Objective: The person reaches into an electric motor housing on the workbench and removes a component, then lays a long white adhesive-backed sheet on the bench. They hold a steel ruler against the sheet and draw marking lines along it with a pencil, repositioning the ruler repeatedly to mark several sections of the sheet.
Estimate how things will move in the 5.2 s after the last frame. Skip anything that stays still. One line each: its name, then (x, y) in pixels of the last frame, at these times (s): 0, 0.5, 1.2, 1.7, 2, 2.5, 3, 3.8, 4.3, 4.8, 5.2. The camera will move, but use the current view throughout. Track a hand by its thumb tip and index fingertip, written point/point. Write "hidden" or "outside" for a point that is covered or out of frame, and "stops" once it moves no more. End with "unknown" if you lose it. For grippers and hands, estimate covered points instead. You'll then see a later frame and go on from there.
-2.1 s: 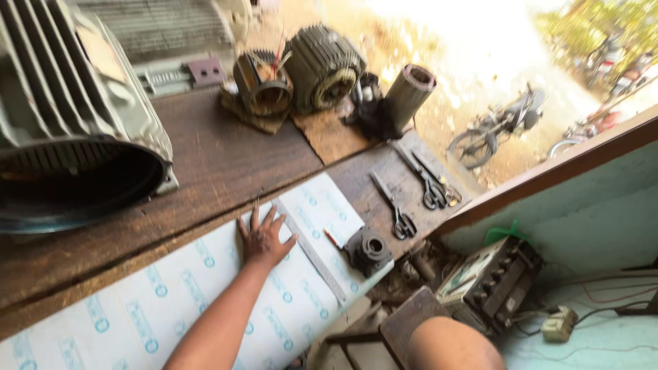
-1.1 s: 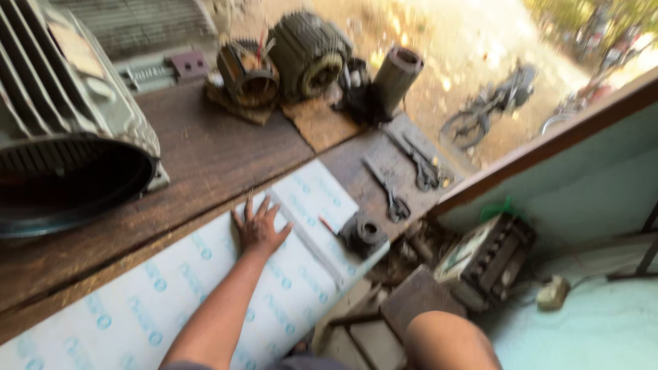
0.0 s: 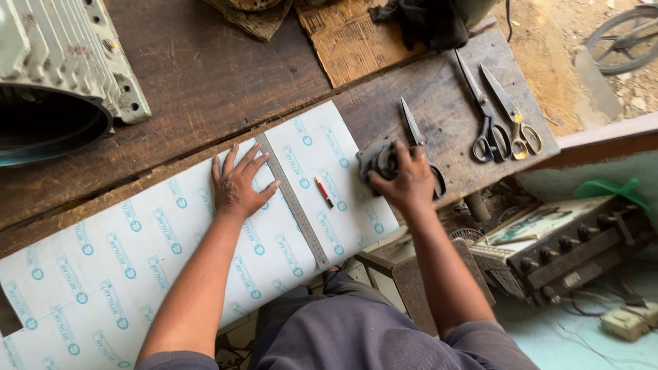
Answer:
steel ruler: (293, 200) (293, 200) (288, 201) (321, 186) (332, 172) (329, 172) (330, 175) (327, 170) stops
red pencil: (324, 192) (324, 192) (333, 188) (355, 187) (369, 182) (362, 187) (363, 188) (359, 189) (343, 190) (337, 190) (335, 190)
dark round metal flange: (382, 164) (407, 140) stops
left hand: (279, 185)/(267, 158) (276, 187)/(266, 160) (284, 184)/(273, 156) (318, 176)/(308, 147) (330, 175)/(316, 141) (331, 183)/(317, 148) (333, 186)/(318, 152) (332, 182)/(316, 147) stops
right hand: (373, 177)/(398, 142) (368, 166)/(368, 159) (346, 179)/(344, 171) (352, 179)/(350, 170) (365, 179)/(364, 168) (360, 193)/(360, 180) (361, 200)/(362, 185) (360, 191)/(358, 187) (343, 196)/(346, 191) (340, 197)/(342, 193) (339, 198)/(340, 194)

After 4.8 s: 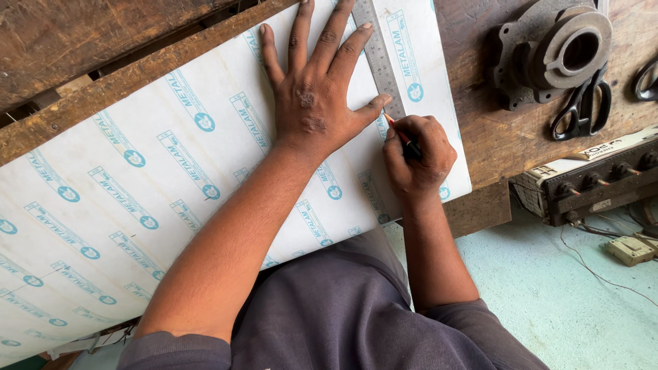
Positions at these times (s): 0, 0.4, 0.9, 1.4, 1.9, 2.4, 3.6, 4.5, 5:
steel ruler: (390, 101) (389, 101) (390, 99) (435, 80) (443, 65) (446, 57) (450, 60) stops
red pencil: (402, 135) (397, 135) (397, 132) (452, 108) (468, 96) (462, 96) (469, 110) (468, 114) (461, 112)
left hand: (381, 94)/(364, 31) (380, 93)/(364, 30) (380, 94)/(364, 31) (374, 79)/(361, 15) (435, 55)/outside (437, 73)/outside (444, 82)/(440, 1) (442, 71)/(441, 4) (443, 71)/(438, 7)
right hand: (393, 130)/(400, 127) (392, 132)/(397, 129) (393, 130)/(398, 127) (443, 101)/(448, 95) (457, 87)/(461, 80) (457, 99)/(463, 89) (463, 113)/(472, 100) (461, 114)/(473, 107) (452, 109)/(462, 103)

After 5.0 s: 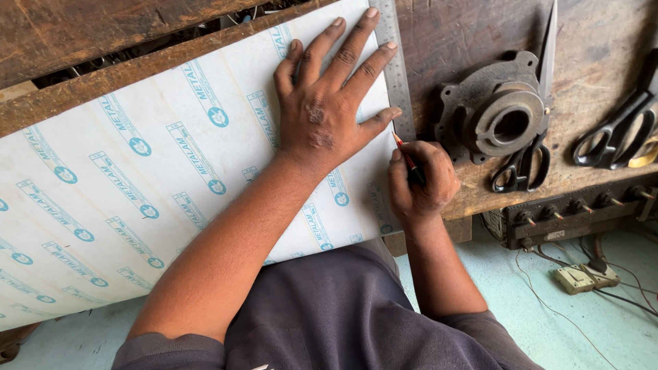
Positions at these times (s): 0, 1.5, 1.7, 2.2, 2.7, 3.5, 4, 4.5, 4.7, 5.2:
white sheet with blue logos: (149, 190) (149, 190) (149, 190) (149, 190) (149, 190) (149, 190) (149, 190) (149, 190) (149, 190) (98, 213)
steel ruler: (402, 108) (399, 104) (398, 101) (398, 105) (399, 105) (398, 105) (398, 108) (400, 103) (415, 121) (389, 125)
red pencil: (407, 156) (406, 156) (407, 157) (407, 156) (403, 156) (395, 154) (446, 160) (459, 149) (476, 173) (407, 167)
left hand: (395, 113)/(391, 53) (387, 104)/(389, 51) (389, 106)/(389, 52) (388, 105)/(388, 53) (387, 104)/(387, 52) (387, 104)/(386, 53) (369, 79)/(378, 35) (341, 48)/(349, 8) (334, 35)/(346, 10) (338, 18)/outside
right hand: (400, 152)/(408, 149) (399, 151)/(407, 148) (398, 151)/(407, 148) (399, 151)/(408, 149) (394, 148)/(403, 146) (390, 149)/(398, 147) (397, 170)/(421, 155) (413, 178)/(433, 155) (427, 195)/(447, 178) (369, 197)/(389, 177)

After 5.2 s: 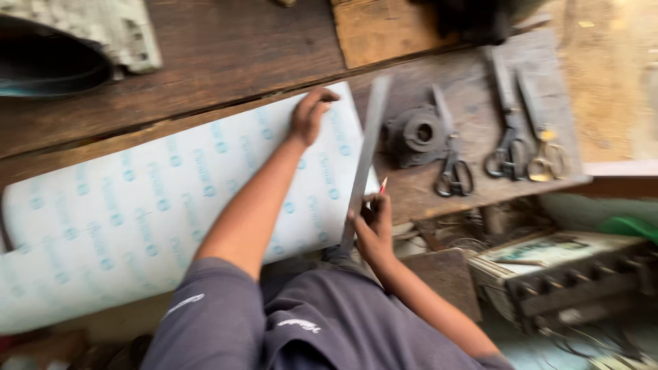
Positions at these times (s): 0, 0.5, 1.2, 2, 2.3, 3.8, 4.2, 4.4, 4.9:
white sheet with blue logos: (175, 206) (176, 209) (155, 213) (125, 244) (112, 244) (31, 273) outside outside outside
steel ruler: (366, 159) (370, 136) (241, 176) (230, 169) (232, 168) (216, 159) (182, 195) (97, 222) (104, 226)
red pencil: (381, 189) (376, 177) (251, 211) (247, 201) (247, 201) (235, 195) (189, 231) (121, 244) (122, 256)
left hand: (333, 98)/(344, 92) (301, 143)/(299, 137) (179, 171)/(204, 159) (184, 170)/(211, 160) (186, 171)/(212, 161) (50, 241)/(41, 219) (66, 222)/(75, 190) (69, 223)/(95, 199) (77, 243)/(113, 230)
right hand: (357, 214)/(370, 197) (344, 183)/(360, 169) (225, 220)/(241, 208) (229, 214)/(232, 206) (230, 213)/(233, 205) (221, 207)/(219, 194) (169, 230)/(179, 218) (101, 250)/(101, 238) (105, 257)/(105, 247)

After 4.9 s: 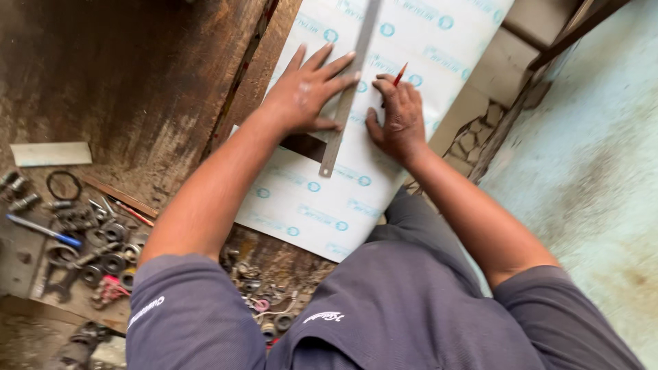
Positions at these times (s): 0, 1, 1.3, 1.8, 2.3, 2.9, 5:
steel ruler: (354, 72) (355, 87) (355, 88) (362, 74) (363, 73) (363, 74) (357, 91)
red pencil: (398, 78) (395, 87) (396, 88) (397, 88) (404, 85) (438, 50) hidden
left hand: (336, 132)/(358, 79) (321, 143)/(359, 86) (322, 142)/(358, 86) (327, 146)/(360, 85) (323, 149)/(360, 88) stops
right hand: (374, 111)/(378, 84) (374, 118)/(374, 93) (375, 119)/(375, 94) (376, 116)/(375, 92) (377, 106)/(381, 92) (431, 45)/(426, 42) unknown

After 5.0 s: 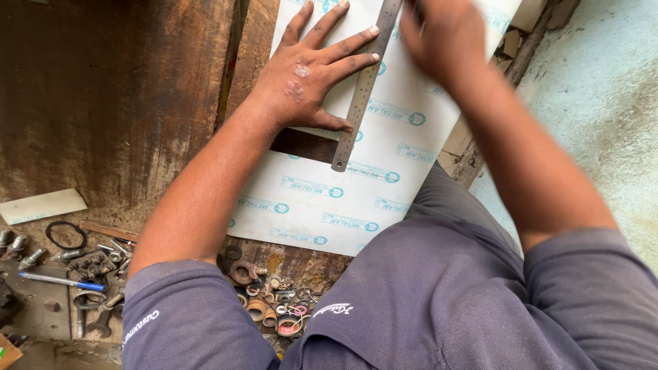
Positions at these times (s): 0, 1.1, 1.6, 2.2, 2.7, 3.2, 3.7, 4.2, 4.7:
steel ruler: (371, 64) (370, 58) (359, 35) outside outside outside outside outside outside
red pencil: hidden (384, 140) (494, 30) outside outside outside outside outside outside
left hand: (338, 139)/(375, 58) (339, 121)/(370, 50) (337, 79)/(357, 36) (356, 27)/outside outside outside outside outside outside

